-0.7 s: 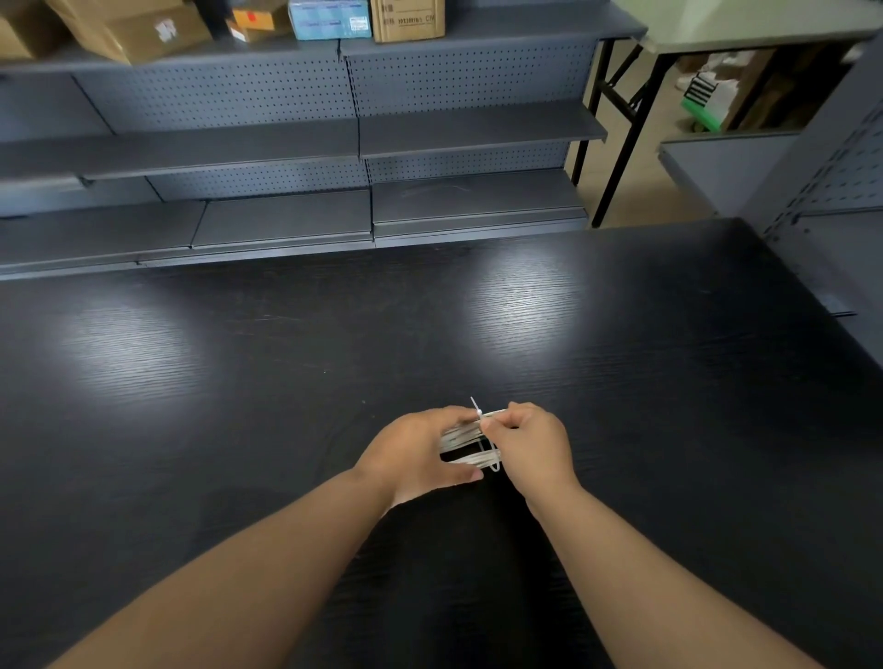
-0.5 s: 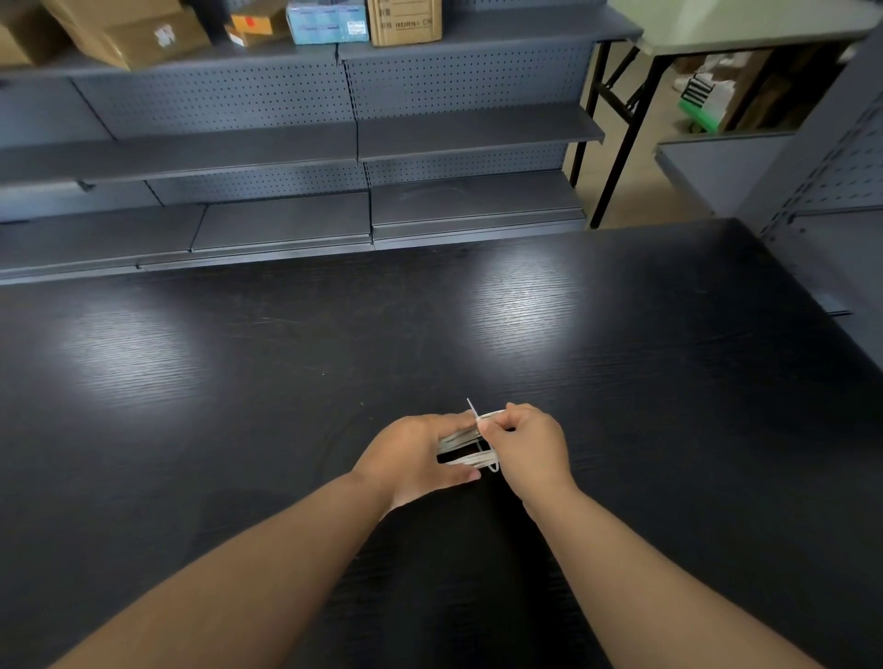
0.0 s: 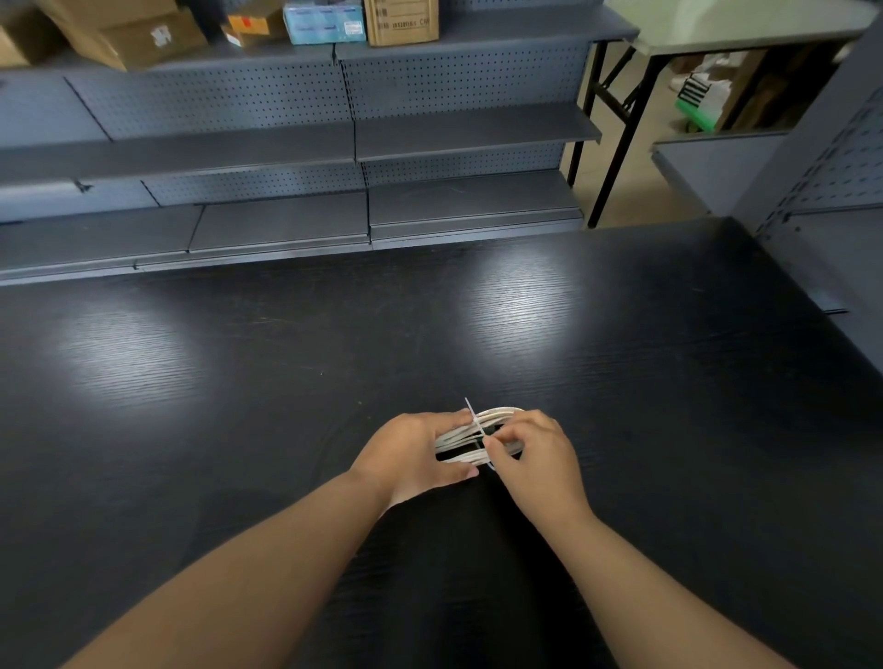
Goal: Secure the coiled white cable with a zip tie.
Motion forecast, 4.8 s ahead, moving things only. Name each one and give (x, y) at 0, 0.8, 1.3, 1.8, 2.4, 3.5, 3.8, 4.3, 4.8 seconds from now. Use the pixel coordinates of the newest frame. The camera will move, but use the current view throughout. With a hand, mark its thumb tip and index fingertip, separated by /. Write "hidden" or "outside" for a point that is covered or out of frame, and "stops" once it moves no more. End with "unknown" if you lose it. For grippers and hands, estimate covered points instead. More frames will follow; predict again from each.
coiled white cable: (469, 439) (467, 437) (461, 446) (463, 444) (471, 444) (464, 438) (465, 435) (468, 435) (450, 434)
white zip tie: (479, 426) (478, 424) (483, 443) (476, 442) (478, 439) (464, 417) (462, 409) (468, 401) (455, 390)
left hand: (474, 466)/(477, 405) (472, 462)/(474, 405) (473, 464)/(483, 417) (473, 460)/(478, 416) (494, 460)/(473, 415) (473, 445)/(468, 419) (471, 444)/(471, 419) (467, 451)/(471, 424) (454, 446)/(458, 426)
right hand: (487, 433)/(488, 439) (487, 423)/(484, 430) (459, 399)/(458, 402) (464, 402)/(461, 408) (468, 400)/(461, 405) (462, 378)/(454, 384) (458, 368)/(451, 374) (470, 352)/(462, 357) (450, 393)/(444, 397)

